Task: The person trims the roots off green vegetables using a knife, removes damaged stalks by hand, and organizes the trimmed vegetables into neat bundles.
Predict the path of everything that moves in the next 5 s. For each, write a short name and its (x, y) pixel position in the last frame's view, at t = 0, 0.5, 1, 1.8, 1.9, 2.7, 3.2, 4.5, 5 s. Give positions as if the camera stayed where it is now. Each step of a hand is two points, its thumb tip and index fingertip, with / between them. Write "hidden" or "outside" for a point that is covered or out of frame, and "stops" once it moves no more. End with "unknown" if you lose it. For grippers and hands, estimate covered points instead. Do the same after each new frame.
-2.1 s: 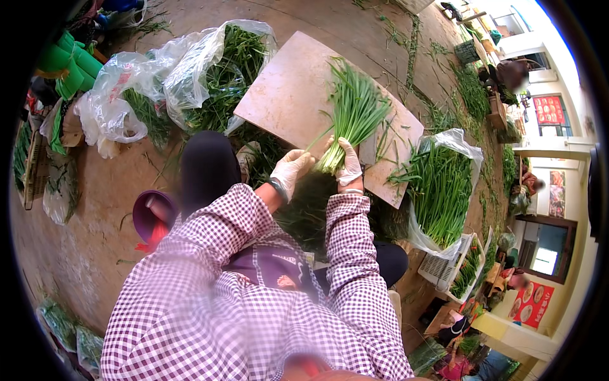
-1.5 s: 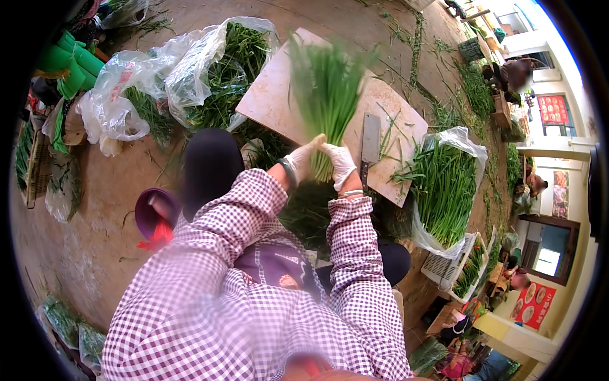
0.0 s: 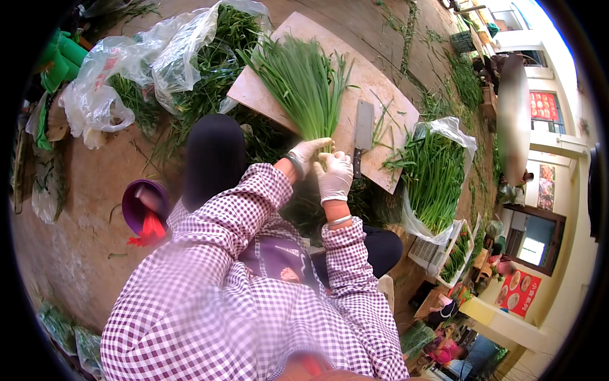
bunch of green chives: (308, 97) (306, 96) (307, 96) (306, 96) (306, 96) (321, 122) (361, 129) (312, 102) (314, 111)
left hand: (329, 140)/(331, 143) (325, 137)/(329, 141) (323, 138)/(327, 140) (323, 138)/(326, 140) (323, 138)/(326, 141) (328, 191)/(327, 176) (335, 107)/(341, 109) (325, 129)/(331, 133) (326, 140)/(330, 143)
right hand: (317, 163)/(324, 158) (331, 193)/(336, 194) (328, 173)/(332, 171) (332, 193)/(335, 193) (333, 189)/(336, 190) (309, 161)/(315, 151) (335, 131)/(336, 123) (318, 166)/(334, 155) (308, 178)/(317, 156)

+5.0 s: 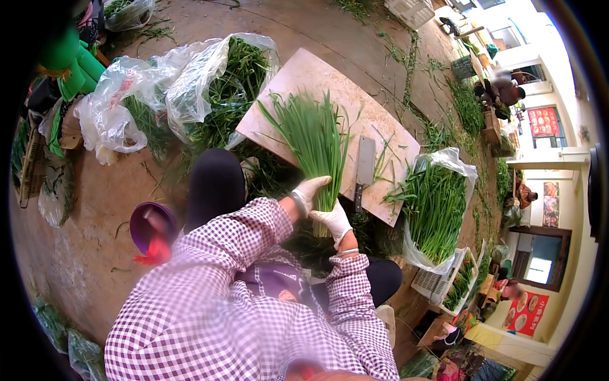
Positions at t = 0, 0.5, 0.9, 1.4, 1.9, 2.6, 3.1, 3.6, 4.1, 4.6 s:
bunch of green chives: (317, 148) (331, 160) (353, 175) (351, 184) (340, 175) (377, 182) (360, 177) (353, 180) (342, 182) (380, 140)
red plastic tie strip: hidden hidden hidden hidden hidden hidden hidden hidden (137, 242) (170, 118)
left hand: (328, 176)/(332, 179) (324, 161)/(334, 163) (303, 145)/(291, 129) (317, 160)/(326, 151) (313, 160)/(313, 159) (241, 194)/(243, 186) (146, 250)/(144, 247) (146, 245)/(148, 246) (125, 225)/(129, 230) (118, 158)/(126, 162)
right hand: (310, 211)/(320, 191) (329, 215)/(334, 206) (353, 230)/(358, 217) (355, 237)/(361, 222) (357, 233)/(363, 218) (390, 235)/(400, 218) (384, 234)/(392, 219) (378, 236)/(387, 221) (372, 238)/(379, 219) (379, 200)/(388, 185)

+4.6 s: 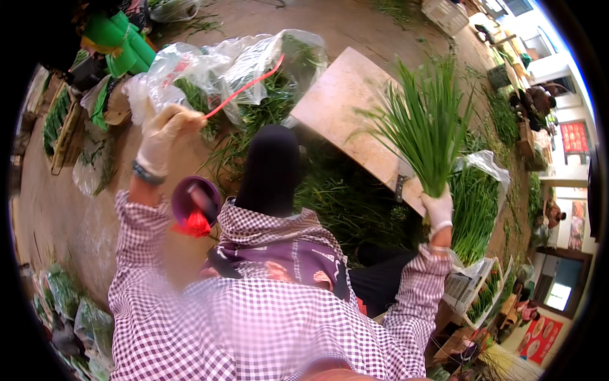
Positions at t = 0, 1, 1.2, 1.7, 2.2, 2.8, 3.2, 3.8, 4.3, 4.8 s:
bunch of green chives: (428, 133) (430, 65) (353, 102) (344, 103) (348, 105) (344, 103) (346, 96) (339, 103) stops
red plastic tie strip: (245, 88) (382, 115) (383, 113) (388, 107) stops
left hand: (189, 116)/(195, 121) (360, 144)/(355, 144) (360, 149)/(355, 149) (361, 152)/(357, 148) (371, 143)/(386, 115) (370, 135)/(385, 115) (361, 137)/(383, 112) (389, 164)/(412, 146) (448, 237)/(458, 231) (468, 237)/(460, 237)
right hand: (423, 193)/(432, 180) (420, 114)/(432, 109) (385, 135)/(385, 129) (387, 138)/(384, 115) (404, 150)/(404, 141) (422, 191)/(424, 186) (459, 248)/(471, 250) (473, 252)/(488, 255) (480, 251)/(478, 256) (467, 246)/(473, 243)

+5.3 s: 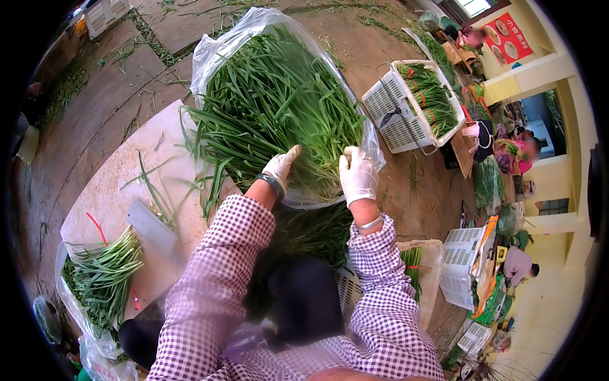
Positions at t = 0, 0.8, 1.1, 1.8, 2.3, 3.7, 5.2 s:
bunch of green chives with untrimmed ends: (319, 133) (296, 130) (291, 123) (274, 120) (279, 121) (174, 134) (167, 225)
left hand: (298, 145)/(302, 153) (316, 162)/(312, 162) (312, 163)/(306, 158) (284, 162)/(281, 159) (293, 168)/(285, 164) (160, 211)/(162, 205) (199, 274)/(208, 276)
right hand: (343, 157)/(347, 150) (315, 176)/(316, 174) (323, 162)/(335, 126) (328, 161)/(340, 125) (319, 150)/(335, 111) (321, 146)/(344, 116) (207, 295)/(211, 287)

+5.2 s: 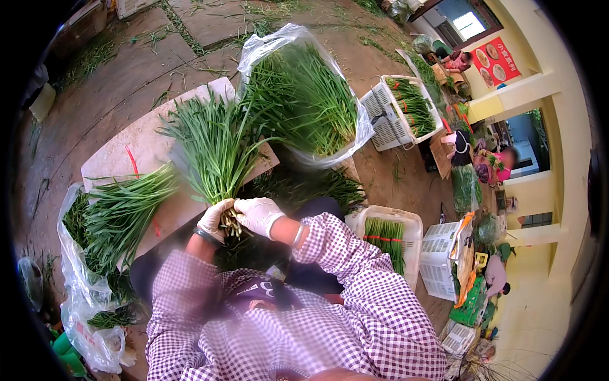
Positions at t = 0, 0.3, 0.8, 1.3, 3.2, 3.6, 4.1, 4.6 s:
bunch of green chives with untrimmed ends: (217, 152) (214, 158) (237, 156) (211, 106) (213, 117) (230, 127) (253, 211) (264, 205)
left hand: (232, 198)/(239, 201) (235, 205)/(240, 208) (257, 233)/(258, 217) (233, 183)/(223, 151) (195, 200)/(185, 184) (185, 204)/(189, 192) (187, 250)/(193, 233) (206, 257)/(212, 236)
right hand: (238, 214)/(240, 210) (242, 198)/(241, 197) (237, 185)/(227, 175) (222, 187)/(221, 159) (219, 115)/(222, 111) (228, 138)/(230, 128) (318, 149)/(312, 155) (323, 150)/(317, 152)

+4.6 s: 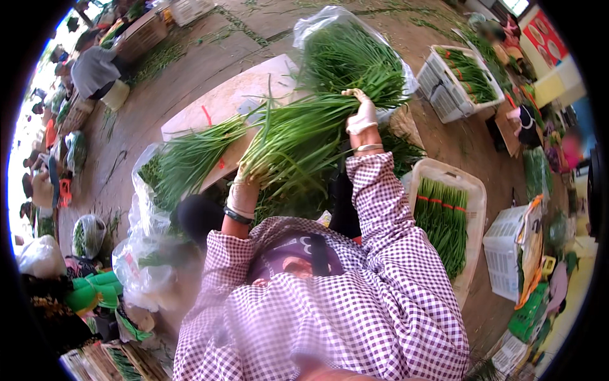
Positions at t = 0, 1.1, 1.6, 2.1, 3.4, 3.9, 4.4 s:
bunch of green chives with untrimmed ends: (304, 131) (319, 116) (316, 121) (319, 123) (338, 108) (319, 120) (347, 108)
left hand: (251, 172)/(260, 158) (270, 154)/(270, 149) (264, 164)/(265, 163) (283, 170)/(288, 158) (278, 179)/(283, 173) (290, 164)/(292, 153) (263, 169)/(267, 179)
right hand: (356, 89)/(350, 90) (350, 72)/(343, 75) (327, 83)/(320, 84) (378, 75)/(374, 76) (390, 66)/(386, 67) (366, 76)/(362, 77) (388, 69)/(385, 69)

